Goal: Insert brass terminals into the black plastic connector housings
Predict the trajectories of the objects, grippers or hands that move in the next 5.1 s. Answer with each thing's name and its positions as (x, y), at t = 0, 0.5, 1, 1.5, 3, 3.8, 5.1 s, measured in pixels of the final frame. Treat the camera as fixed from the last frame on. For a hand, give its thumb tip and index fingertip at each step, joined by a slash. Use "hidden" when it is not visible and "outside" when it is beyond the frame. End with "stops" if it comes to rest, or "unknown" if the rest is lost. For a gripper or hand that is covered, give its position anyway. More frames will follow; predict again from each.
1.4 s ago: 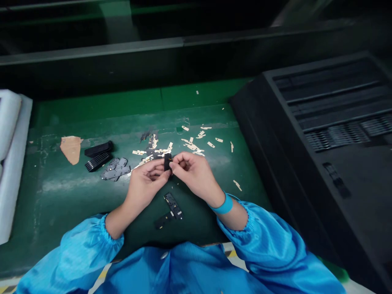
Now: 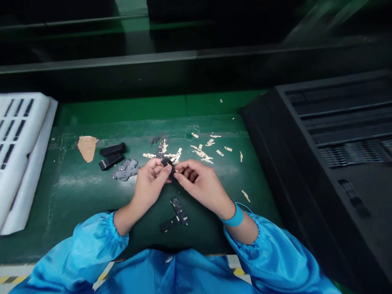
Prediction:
black plastic connector housing: (169, 167) (174, 170) (171, 172) (173, 173) (177, 179) (173, 167) (170, 165)
left hand: (173, 166)/(167, 171) (176, 173)/(178, 164) (175, 170)/(176, 165) (176, 174)/(177, 167) (173, 174)/(179, 166) (167, 161)/(168, 157) (174, 167)/(168, 166)
right hand: (177, 173)/(176, 171) (182, 171)/(177, 173) (181, 176)/(172, 174) (180, 175)/(174, 176) (181, 173)/(179, 175) (180, 168)/(186, 167) (181, 168)/(171, 164)

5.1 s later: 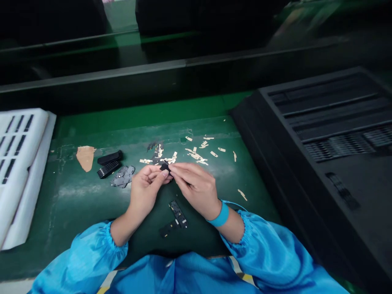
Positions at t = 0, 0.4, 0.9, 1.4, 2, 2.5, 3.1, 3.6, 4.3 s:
black plastic connector housing: (166, 169) (169, 171) (168, 177) (170, 181) (166, 180) (167, 182) (167, 179) (166, 177) (173, 180)
left hand: (169, 171)/(164, 171) (170, 174)/(167, 169) (169, 170)/(171, 165) (171, 173)/(173, 167) (169, 171)/(170, 168) (172, 172)/(173, 170) (173, 171)/(174, 170) (169, 168)/(170, 165) (174, 176)/(170, 172)
right hand: (176, 172)/(166, 168) (177, 171)/(168, 168) (176, 170)/(172, 165) (179, 164)/(175, 166) (174, 172)/(173, 170) (178, 174)/(179, 177) (178, 173)/(180, 177) (181, 168)/(181, 171) (179, 174)/(180, 178)

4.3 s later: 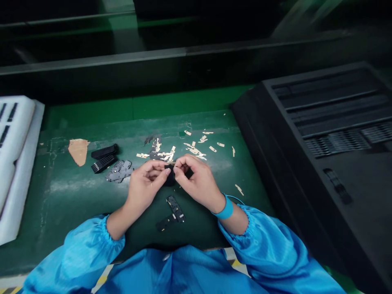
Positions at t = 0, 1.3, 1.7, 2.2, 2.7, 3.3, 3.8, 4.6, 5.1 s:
right hand: (177, 169)/(178, 173) (173, 169)/(170, 160) (173, 169)/(171, 168) (176, 169)/(175, 173) (174, 172)/(166, 172) (175, 177)/(164, 174) (173, 175)/(167, 174) (174, 173)/(174, 180) (176, 172)/(173, 175)

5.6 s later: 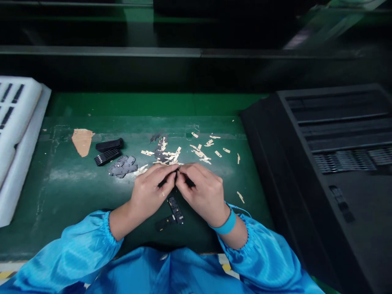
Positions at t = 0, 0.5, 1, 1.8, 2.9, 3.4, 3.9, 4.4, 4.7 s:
left hand: (172, 174)/(180, 168) (173, 172)/(174, 166) (173, 171)/(173, 162) (172, 170)/(172, 163) (174, 169)/(175, 159) (170, 171)/(171, 162) (171, 171)/(172, 163) (173, 172)/(170, 166) (170, 171)/(171, 166)
right hand: (182, 172)/(178, 177) (180, 172)/(176, 174) (181, 169)/(178, 172) (181, 168)/(178, 171) (181, 170)/(175, 171) stops

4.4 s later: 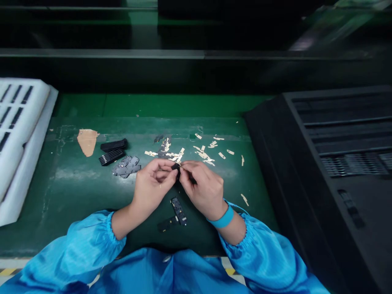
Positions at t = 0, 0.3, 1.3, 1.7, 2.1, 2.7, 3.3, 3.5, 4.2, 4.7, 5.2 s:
black plastic connector housing: (176, 172) (177, 173) (178, 174) (179, 174) (178, 174) (179, 175) (180, 181) (180, 180) (178, 174) stops

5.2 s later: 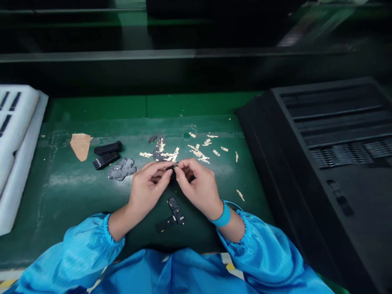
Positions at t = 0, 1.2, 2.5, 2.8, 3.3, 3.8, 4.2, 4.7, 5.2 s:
black plastic connector housing: (173, 174) (173, 175) (172, 172) (172, 166) (171, 166) (166, 163) (171, 169) (174, 170) (172, 166)
left hand: (171, 171)/(173, 165) (171, 172)/(173, 165) (170, 170)/(170, 162) (169, 166)/(164, 158) (164, 159)/(163, 156) (174, 169)/(175, 171) (172, 176)/(178, 173) (170, 178)/(179, 163) (169, 174)/(169, 174)
right hand: (178, 169)/(177, 173) (179, 169)/(176, 171) (178, 171)/(173, 153) (175, 169)/(175, 168) (178, 168)/(177, 170) (173, 173)/(168, 171) (176, 171)/(173, 175) (179, 175)/(177, 178) (177, 170)/(174, 173)

